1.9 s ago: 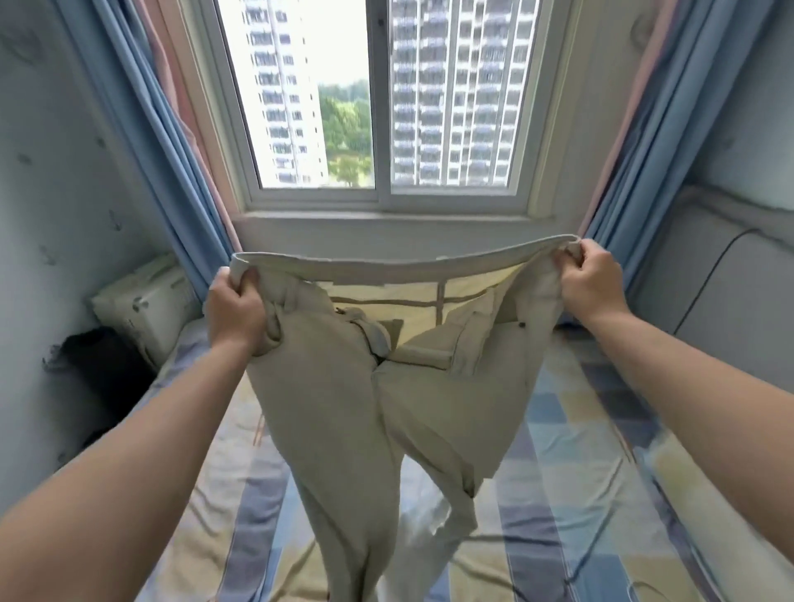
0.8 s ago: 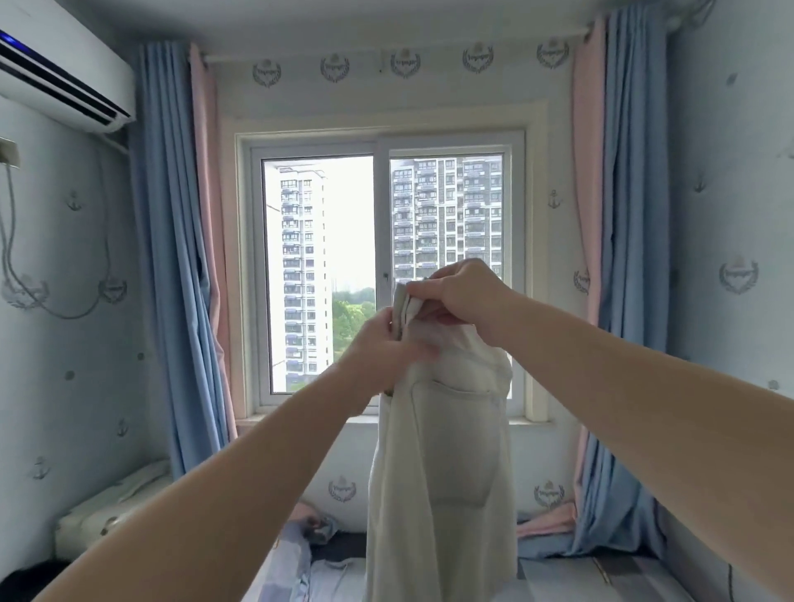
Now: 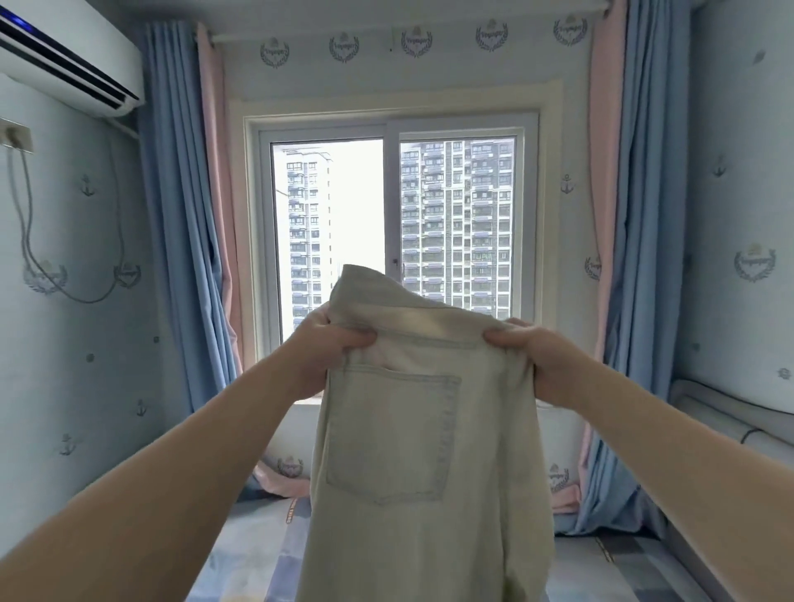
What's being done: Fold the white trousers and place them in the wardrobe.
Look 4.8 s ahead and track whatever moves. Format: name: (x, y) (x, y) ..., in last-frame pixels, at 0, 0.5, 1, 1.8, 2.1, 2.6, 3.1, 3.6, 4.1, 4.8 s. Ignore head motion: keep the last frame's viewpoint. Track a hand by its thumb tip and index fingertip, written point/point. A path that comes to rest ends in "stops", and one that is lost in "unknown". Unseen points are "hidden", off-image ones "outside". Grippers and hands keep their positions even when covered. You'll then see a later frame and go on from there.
white trousers: (428, 459) (322, 526) outside outside outside outside outside outside outside outside
left hand: (375, 343)/(374, 320) (253, 359)/(260, 320) (10, 528)/(57, 470) outside outside outside outside outside (85, 598)/(86, 586) outside
right hand: (483, 341)/(480, 336) (321, 402)/(320, 341) (52, 556)/(59, 549) outside outside (185, 561)/(212, 552) unknown

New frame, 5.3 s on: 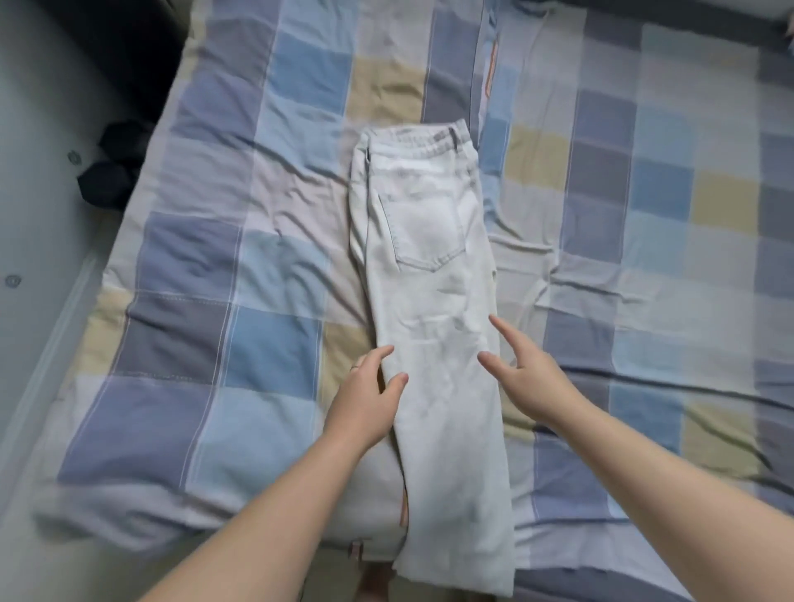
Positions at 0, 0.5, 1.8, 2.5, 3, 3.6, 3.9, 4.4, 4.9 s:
white trousers: (437, 360) (437, 360) (461, 471) outside outside outside outside (444, 440) (436, 414)
left hand: (401, 373)/(391, 345) outside/(405, 572) outside outside outside outside outside (416, 290)/(411, 293) (421, 396)/(412, 385)
right hand: (481, 352)/(490, 313) (547, 550)/(548, 515) outside outside outside outside outside (528, 301)/(519, 308) (494, 402)/(491, 395)

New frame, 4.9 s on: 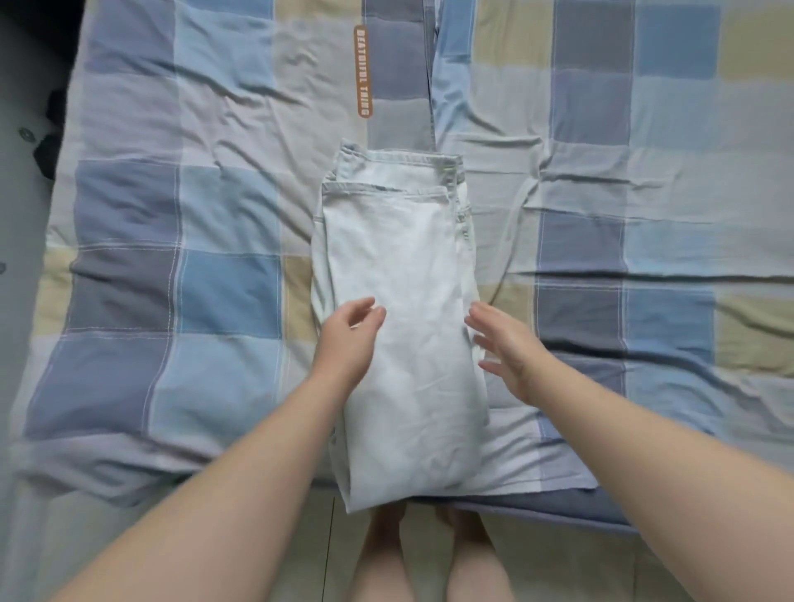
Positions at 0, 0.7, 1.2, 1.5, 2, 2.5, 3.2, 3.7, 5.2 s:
white trousers: (403, 329) (400, 323) (403, 449) (406, 460) (421, 353) (406, 328) (420, 353) (551, 586) hidden
left hand: (381, 309)/(375, 302) (385, 464)/(371, 449) outside (334, 595)/(323, 582) (351, 255)/(357, 268) (400, 326)/(386, 279) (414, 345)/(384, 332) outside/(508, 518) unknown
right hand: (468, 307)/(470, 304) (451, 463)/(456, 466) outside outside/(489, 601) (486, 286)/(471, 291) (419, 330)/(436, 295) (472, 367)/(488, 353) outside/(585, 568) unknown

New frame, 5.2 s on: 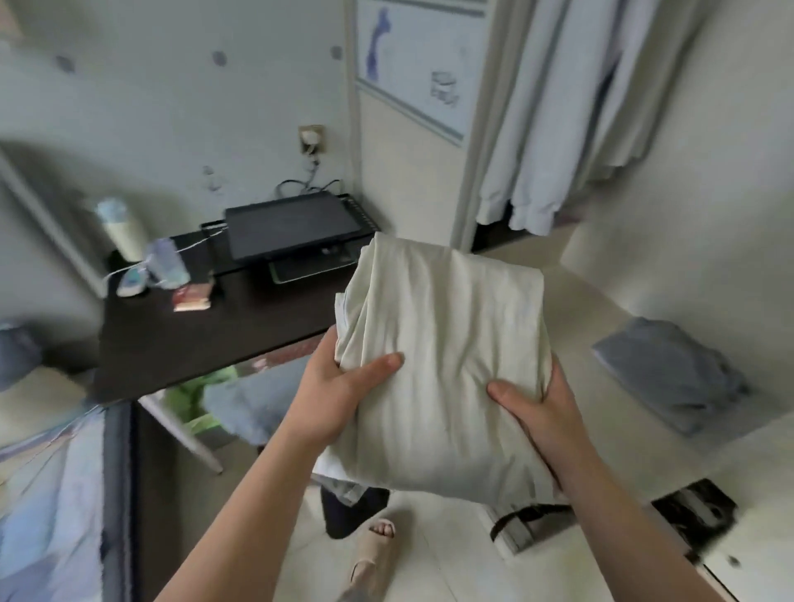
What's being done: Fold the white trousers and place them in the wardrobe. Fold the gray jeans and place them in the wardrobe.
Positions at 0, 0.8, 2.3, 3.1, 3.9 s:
white trousers: (444, 366) (613, 315) (672, 368) (682, 374) (682, 374)
gray jeans: (261, 400) (261, 400) hidden hidden (450, 352)
left hand: (400, 361)/(378, 327) (597, 281)/(585, 265) (669, 353)/(680, 337) (599, 353)/(599, 347) (487, 319)/(481, 300)
right hand: (485, 384)/(520, 341) (644, 330)/(691, 331) (690, 372)/(715, 373) (622, 364)/(638, 367) (540, 321)/(542, 304)

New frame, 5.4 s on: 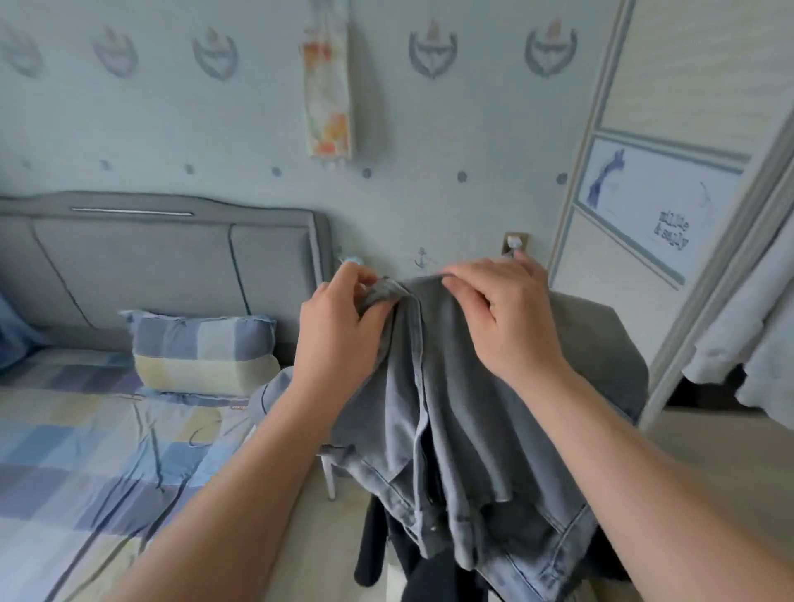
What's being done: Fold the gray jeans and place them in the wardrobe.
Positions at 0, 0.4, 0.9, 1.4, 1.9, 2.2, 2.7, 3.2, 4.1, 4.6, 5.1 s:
gray jeans: (471, 434) (196, 360) outside outside outside outside outside outside outside outside outside
left hand: (389, 293)/(378, 289) (38, 159)/outside outside outside outside outside outside outside outside outside outside
right hand: (453, 275)/(441, 279) (50, 53)/(59, 68) outside outside outside outside outside outside outside outside outside

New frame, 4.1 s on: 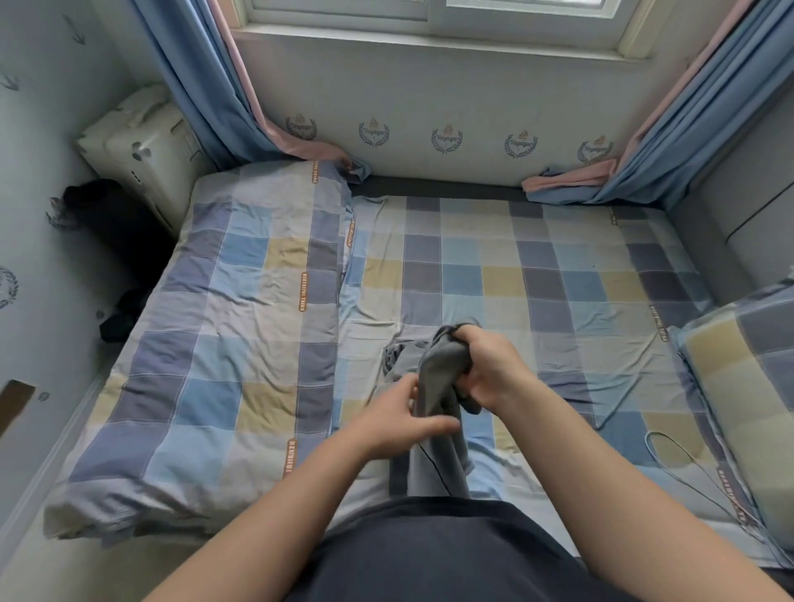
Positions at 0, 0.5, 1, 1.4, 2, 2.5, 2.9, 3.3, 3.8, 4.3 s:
gray jeans: (437, 403) (390, 404) (397, 401) (409, 394) (433, 409) (399, 421) (409, 429) (425, 404) (417, 422) (416, 423)
left hand: (459, 422)/(443, 391) (361, 353)/(372, 348) (372, 308)/(391, 314) (374, 312)/(398, 320) (451, 386)/(436, 360) (402, 343)/(410, 351) (414, 370)/(421, 367) (314, 425)/(327, 409) (269, 446)/(272, 432) (291, 428)/(306, 420)
right hand: (450, 334)/(446, 338) (434, 351)/(436, 331) (447, 400)/(436, 410) (427, 396)/(432, 400) (463, 309)/(461, 312) (468, 334)/(493, 307) (460, 354)/(443, 355) (535, 322)/(518, 327) (579, 431)/(567, 415) (533, 418)/(525, 408)

